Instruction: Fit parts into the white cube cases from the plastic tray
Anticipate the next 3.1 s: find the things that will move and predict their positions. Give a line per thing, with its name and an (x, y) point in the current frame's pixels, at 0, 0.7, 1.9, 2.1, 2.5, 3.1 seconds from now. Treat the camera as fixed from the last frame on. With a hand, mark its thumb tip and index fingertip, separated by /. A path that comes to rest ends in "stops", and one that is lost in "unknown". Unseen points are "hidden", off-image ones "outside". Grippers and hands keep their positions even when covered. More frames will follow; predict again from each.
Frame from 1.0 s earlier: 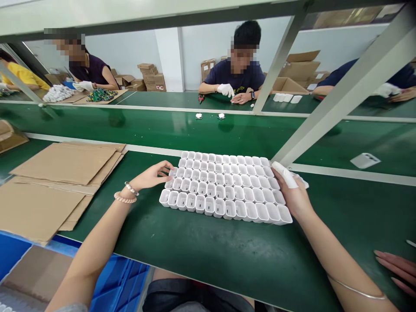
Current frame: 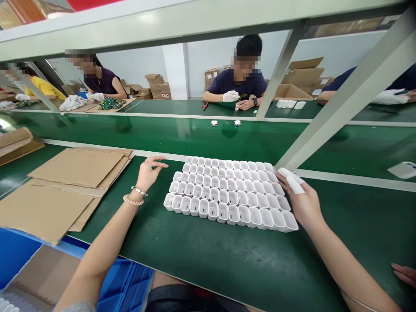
left hand: (164, 165)/(166, 167) (159, 155)/(166, 166) (157, 158)/(157, 160) (163, 161)/(162, 163) (179, 174)/(173, 179) (182, 177)/(171, 184)
right hand: (285, 175)/(281, 173) (286, 176)/(284, 172) (293, 174)/(288, 172) (290, 175)/(287, 172) (286, 172)/(273, 171) (292, 172)/(274, 167)

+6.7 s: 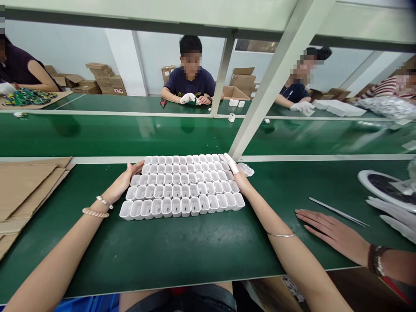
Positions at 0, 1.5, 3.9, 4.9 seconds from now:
left hand: (132, 161)/(146, 161) (134, 163)/(147, 162) (122, 164)/(137, 165) (129, 166)/(140, 161)

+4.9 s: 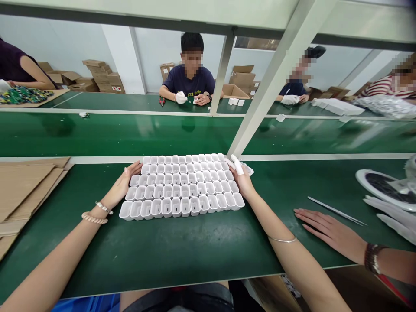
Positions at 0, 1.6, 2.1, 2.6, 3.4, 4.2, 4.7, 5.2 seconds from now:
left hand: (128, 166)/(140, 161) (127, 165)/(138, 166) (129, 166)/(139, 167) (129, 165)/(138, 166) (130, 165)/(139, 166) (131, 166)/(138, 166) (137, 171)/(137, 171) (137, 174)/(135, 174)
right hand: (235, 160)/(228, 156) (234, 161)/(224, 159) (231, 162)/(223, 157) (235, 191)/(228, 170) (232, 197)/(228, 181) (234, 195)/(229, 176) (230, 175)/(228, 163) (251, 163)/(249, 159)

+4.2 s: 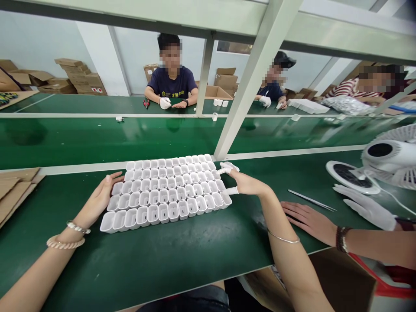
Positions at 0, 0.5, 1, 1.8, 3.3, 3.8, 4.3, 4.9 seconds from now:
left hand: (112, 173)/(122, 173) (119, 178)/(120, 178) (119, 181)/(119, 181) (119, 182)/(117, 180) (114, 181)/(113, 180) (111, 181)/(111, 178) stops
right hand: (221, 194)/(216, 176) (216, 175)/(214, 164) (236, 162)/(234, 158) (238, 170)/(235, 167) (238, 169)/(234, 167) (238, 169)/(236, 164) (238, 169)/(234, 168) (234, 168)/(232, 165)

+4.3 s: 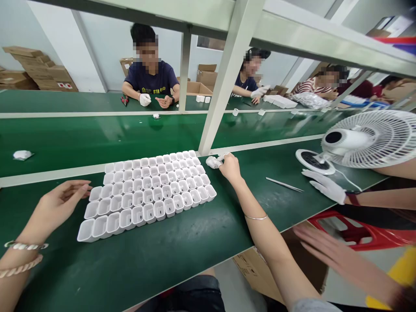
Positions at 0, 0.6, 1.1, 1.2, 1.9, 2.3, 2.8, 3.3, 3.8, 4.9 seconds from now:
white cube case: (96, 193) (96, 193) (96, 193) (96, 193) (96, 193) (96, 193) (90, 194) (88, 194) (70, 190) (72, 226)
white insert with circuit board: (22, 155) (22, 155) (22, 155) (22, 155) (22, 155) (22, 155) (22, 155) (22, 155) (1, 157) (41, 234)
left hand: (89, 188)/(89, 185) (88, 187)/(88, 184) (89, 188)/(88, 185) (85, 187)/(86, 184) (81, 193)/(83, 190) (83, 208)/(89, 200) (91, 200)/(93, 202) (90, 197)/(90, 192) (78, 194)/(66, 181) (53, 220)/(95, 208)
right hand: (222, 163)/(218, 162) (218, 162)/(216, 159) (216, 161)/(216, 158) (213, 161)/(217, 156) (218, 161)/(219, 157) (217, 160)/(219, 156) (212, 155)/(218, 148) (122, 149)/(109, 141) (116, 150)/(112, 144) (91, 234)/(58, 214)

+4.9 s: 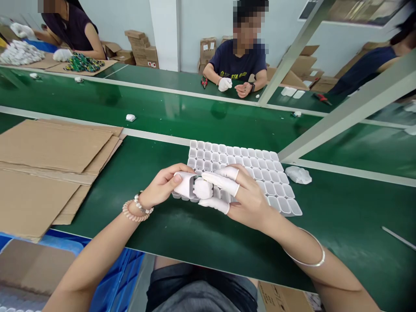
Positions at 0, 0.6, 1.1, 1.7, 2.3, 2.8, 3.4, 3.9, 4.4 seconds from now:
white cube case: (185, 185) (185, 183) (186, 184) (187, 177) (202, 182) (206, 190) (219, 131) (230, 133) (230, 133)
white cube case: hidden hidden hidden hidden hidden hidden (179, 174) (174, 174) (169, 162)
white insert with circuit board: (203, 188) (203, 187) (203, 186) (202, 178) (205, 183) (207, 190) (215, 128) (265, 138) (265, 138)
white insert with circuit board: (131, 117) (131, 117) (131, 117) (131, 117) (131, 117) (131, 117) (131, 117) (164, 123) (159, 117)
left hand: (180, 175)/(195, 176) (186, 175)/(197, 176) (191, 174)/(199, 179) (186, 172)/(196, 175) (187, 176)/(198, 178) (184, 170)/(194, 169) (174, 175)/(181, 176) (170, 178)/(176, 173) (175, 168)/(168, 163)
right hand: (204, 199)/(199, 174) (207, 198)/(201, 171) (207, 196)/(200, 171) (202, 201)/(206, 179) (197, 206)/(194, 182) (201, 197)/(195, 174) (224, 137)/(223, 130) (196, 133)/(190, 127) (198, 130)/(199, 122)

